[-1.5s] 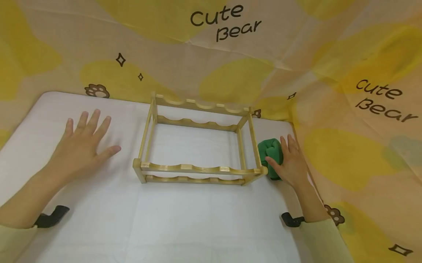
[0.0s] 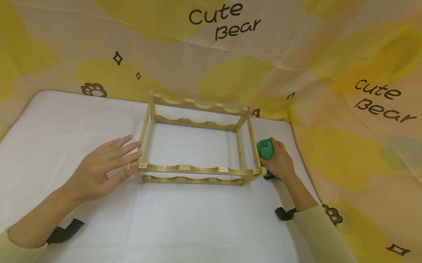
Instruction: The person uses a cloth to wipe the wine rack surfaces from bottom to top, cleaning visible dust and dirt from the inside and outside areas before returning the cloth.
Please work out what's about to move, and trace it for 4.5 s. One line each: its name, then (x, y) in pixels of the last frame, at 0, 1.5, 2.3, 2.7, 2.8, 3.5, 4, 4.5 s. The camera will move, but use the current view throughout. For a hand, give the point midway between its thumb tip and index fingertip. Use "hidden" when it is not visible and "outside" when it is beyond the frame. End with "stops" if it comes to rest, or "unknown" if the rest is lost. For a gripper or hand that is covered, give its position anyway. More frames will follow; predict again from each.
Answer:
green cleaning cloth: (266, 156) (289, 163) (288, 179) (278, 193) (267, 197) (242, 197) (231, 196) (222, 197)
right hand: (264, 148) (288, 157) (288, 176) (276, 192) (266, 196) (237, 197) (226, 193) (216, 196)

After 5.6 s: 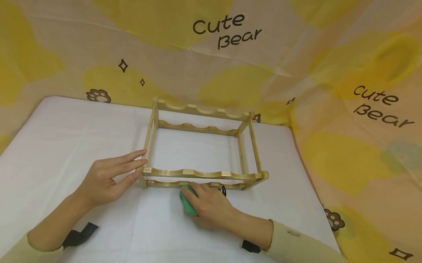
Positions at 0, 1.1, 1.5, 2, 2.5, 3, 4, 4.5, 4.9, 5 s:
green cleaning cloth: (192, 199) (166, 196) (183, 196) (200, 197) (218, 198) (236, 201) (262, 198) (271, 194) (261, 194) (258, 193)
right hand: (184, 200) (154, 200) (171, 201) (190, 201) (209, 202) (228, 205) (259, 199) (266, 199) (256, 198) (253, 198)

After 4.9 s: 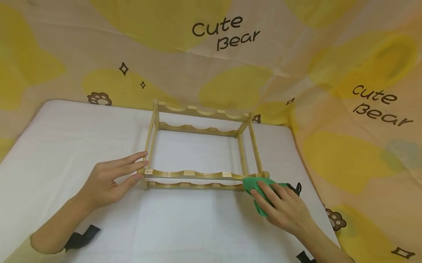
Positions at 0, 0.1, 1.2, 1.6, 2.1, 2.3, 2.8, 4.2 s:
green cleaning cloth: (262, 194) (258, 193) (224, 190) (209, 190) (189, 189) (183, 188) (170, 186) (205, 188)
right hand: (257, 198) (254, 198) (213, 203) (199, 203) (179, 205) (172, 202) (156, 202) (193, 199)

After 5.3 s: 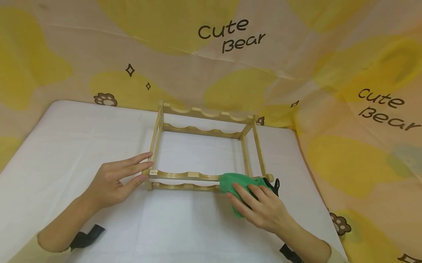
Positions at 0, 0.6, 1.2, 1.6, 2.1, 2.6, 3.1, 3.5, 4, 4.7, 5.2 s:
green cleaning cloth: (239, 191) (257, 190) (272, 170) (265, 146) (237, 123) (202, 124) (184, 125) (181, 133) (185, 135) (197, 135) (208, 136)
right hand: (230, 199) (249, 197) (268, 176) (262, 150) (232, 130) (195, 129) (174, 129) (170, 135) (175, 136) (191, 139) (203, 140)

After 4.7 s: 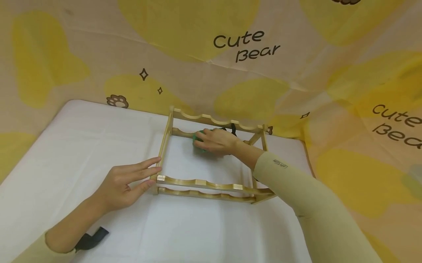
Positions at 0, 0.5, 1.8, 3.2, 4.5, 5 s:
green cleaning cloth: (206, 141) (216, 143) (194, 138) (214, 140) (208, 124) (229, 129)
right hand: (200, 144) (212, 146) (186, 143) (204, 144) (198, 130) (221, 134)

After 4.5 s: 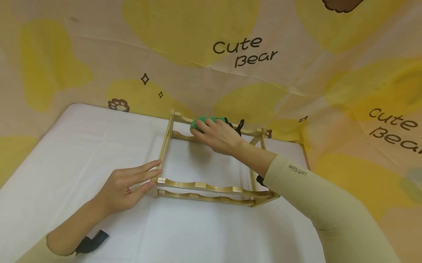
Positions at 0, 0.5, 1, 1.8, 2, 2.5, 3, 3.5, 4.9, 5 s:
green cleaning cloth: (208, 127) (229, 132) (241, 135) (219, 131) (211, 127) (193, 124) (212, 125) (230, 131) (254, 134) (259, 134)
right hand: (197, 133) (220, 137) (232, 141) (208, 136) (200, 132) (183, 127) (203, 130) (221, 136) (250, 141) (255, 141)

